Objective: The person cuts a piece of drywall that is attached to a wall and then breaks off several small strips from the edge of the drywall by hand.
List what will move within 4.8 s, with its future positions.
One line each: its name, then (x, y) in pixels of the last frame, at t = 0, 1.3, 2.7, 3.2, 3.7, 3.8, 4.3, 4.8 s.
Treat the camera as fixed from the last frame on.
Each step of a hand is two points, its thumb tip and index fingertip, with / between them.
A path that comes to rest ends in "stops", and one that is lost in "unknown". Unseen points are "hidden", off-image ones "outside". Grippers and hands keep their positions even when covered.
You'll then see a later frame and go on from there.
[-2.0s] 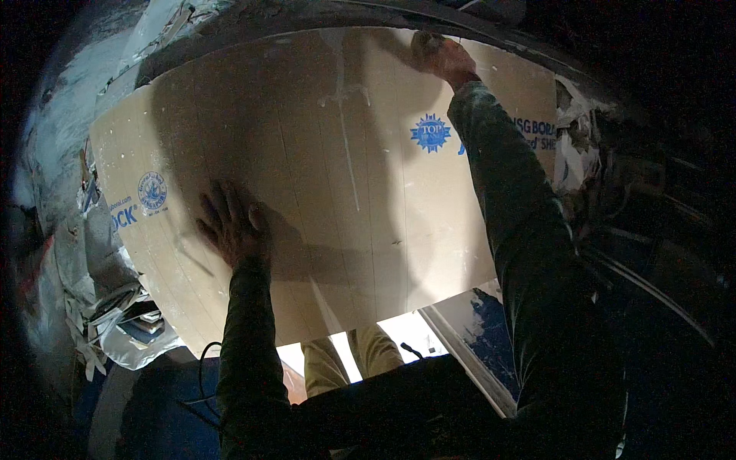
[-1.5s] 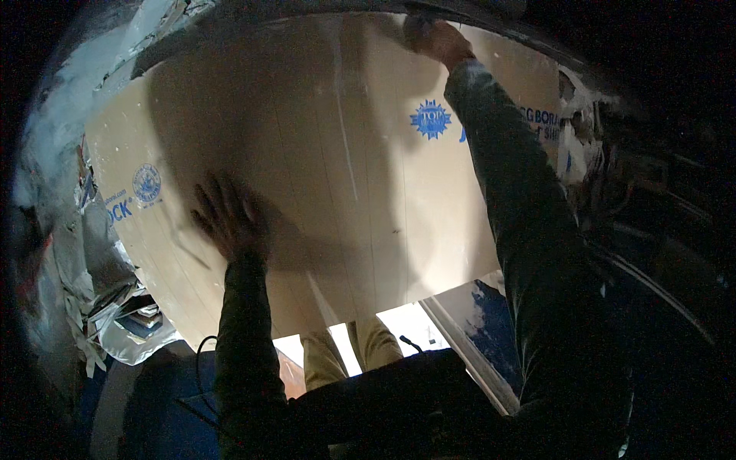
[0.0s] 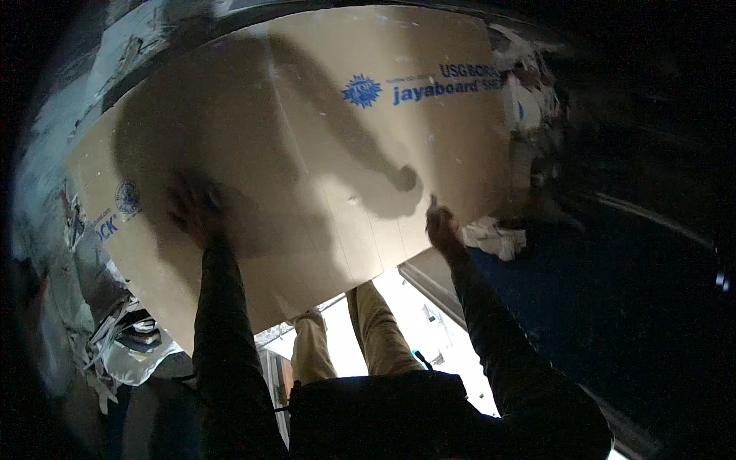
large tan drywall sheet with blue print: (293, 155) (266, 188) (256, 156) (302, 161) (308, 164) (308, 161) (288, 156) (270, 166)
small utility knife: (434, 207) (475, 231) (420, 255) (431, 259) (430, 259) (429, 256) (442, 266) (384, 76)
left hand: (212, 184)/(187, 168) (148, 313)/(160, 319) (267, 177)/(231, 151) (256, 173)/(222, 148) (245, 183)/(213, 161) (239, 186)/(205, 167) (234, 136)/(213, 110) (241, 126)/(212, 107)
right hand: (434, 220)/(436, 208) (474, 212)/(467, 211) (417, 251)/(410, 246) (429, 257)/(418, 258) (420, 259)/(421, 253) (420, 256)/(418, 252) (450, 264)/(439, 263) (378, 82)/(375, 86)

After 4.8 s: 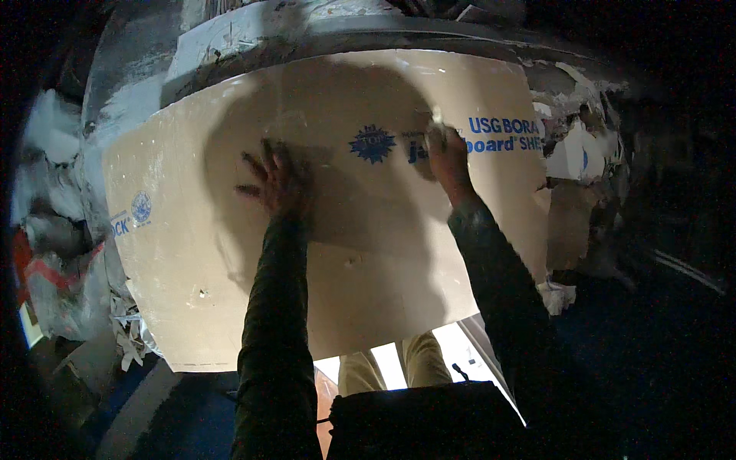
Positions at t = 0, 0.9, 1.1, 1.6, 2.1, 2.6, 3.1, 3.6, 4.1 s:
large tan drywall sheet with blue print: (328, 201) (311, 194) (311, 194) (311, 195) (311, 195) (318, 195) (327, 194) (334, 203) (328, 206)
small utility knife: (438, 122) (400, 60) (404, 57) (405, 58) (397, 56) (395, 78) (417, 146) (433, 248) (464, 397)
right hand: (431, 128)/(430, 132) (382, 62)/(385, 60) (394, 62)/(397, 64) (386, 68)/(398, 66) (390, 59)/(385, 49) (385, 75)/(381, 68) (419, 165)/(422, 160) (430, 256)/(437, 261) (462, 402)/(465, 403)

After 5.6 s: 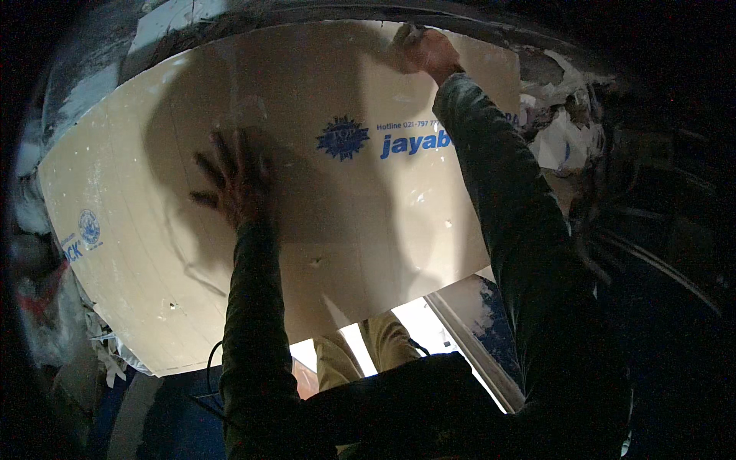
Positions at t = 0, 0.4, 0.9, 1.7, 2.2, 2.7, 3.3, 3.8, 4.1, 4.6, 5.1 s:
large tan drywall sheet with blue print: (293, 178) (295, 179) (298, 180) (306, 200) (301, 196) (299, 184) (295, 182) (300, 186) (301, 185) (301, 191) (300, 199)
small utility knife: (414, 37) (415, 34) (403, 55) (429, 221) (435, 363) (445, 75) (429, 41) (422, 50) (427, 87) (441, 179) (439, 327)
right hand: (404, 39)/(412, 40) (404, 37)/(409, 37) (401, 68)/(402, 61) (427, 231)/(433, 235) (433, 364)/(439, 367) (437, 90)/(443, 84) (420, 43)/(417, 39) (417, 59)/(418, 55) (427, 101)/(430, 97) (441, 191)/(444, 183) (434, 328)/(440, 330)

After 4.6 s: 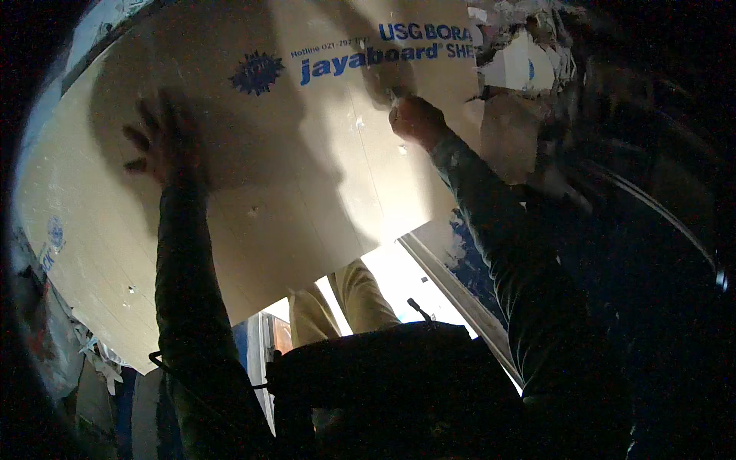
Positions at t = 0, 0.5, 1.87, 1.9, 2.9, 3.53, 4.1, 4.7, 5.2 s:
large tan drywall sheet with blue print: (241, 138) (240, 145) (244, 125) (245, 125) (244, 130) (254, 130) (258, 146) (257, 133) (250, 128)
small utility knife: (394, 102) (424, 270) outside outside outside (419, 93) (432, 213) (476, 202) (462, 176)
left hand: (186, 118)/(166, 96) (194, 112)/(172, 85) (177, 118)/(157, 99) (177, 118)/(157, 99) (179, 117)/(157, 101) (181, 128)/(173, 99) (180, 104)/(156, 86) (174, 114)/(151, 93) (171, 114)/(149, 95)
right hand: (397, 114)/(400, 107) (419, 272)/(426, 273) outside outside outside (419, 103)/(419, 92) (429, 217)/(434, 215) (466, 216)/(466, 212) (458, 172)/(461, 166)

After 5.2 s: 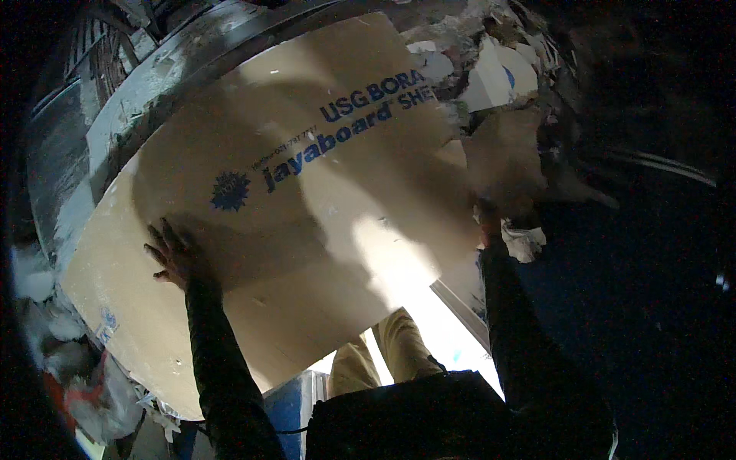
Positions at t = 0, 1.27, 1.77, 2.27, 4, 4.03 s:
large tan drywall sheet with blue print: (253, 224) (250, 206) (284, 224) (269, 195) (250, 191) (252, 193)
small utility knife: (477, 209) (474, 169) (509, 223) (467, 255) (307, 37) (308, 38)
left hand: (183, 228)/(162, 216) (262, 131)/(242, 111) (270, 134)/(252, 112) (244, 156)/(243, 126) (280, 158)/(258, 140) (280, 159)/(259, 142)
right hand: (471, 206)/(474, 199) (474, 169)/(473, 160) (504, 219)/(496, 215) (456, 259)/(453, 262) (299, 46)/(305, 41) (300, 47)/(305, 41)

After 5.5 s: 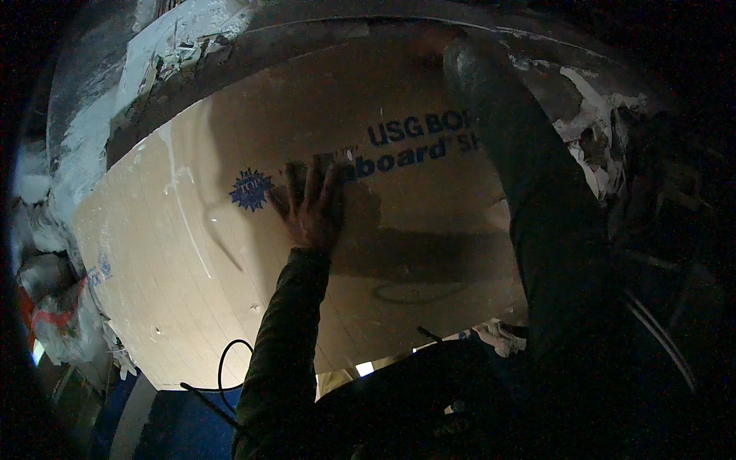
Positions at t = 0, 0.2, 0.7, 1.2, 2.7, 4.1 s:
large tan drywall sheet with blue print: (299, 219) (298, 220) (299, 216) (299, 226) (298, 227) (266, 246)
small utility knife: hidden hidden (438, 91) (458, 151) (489, 362) (517, 294)
left hand: (337, 192)/(333, 166) (336, 194)/(333, 166) (337, 187)/(334, 160) (333, 181)/(328, 151) (326, 156)/(327, 131) (188, 364)/(187, 350)
right hand: (412, 44)/(416, 42) (415, 49)/(420, 47) (444, 115)/(448, 109) (462, 171)/(468, 166) (484, 336)/(492, 333) (493, 300)/(513, 283)

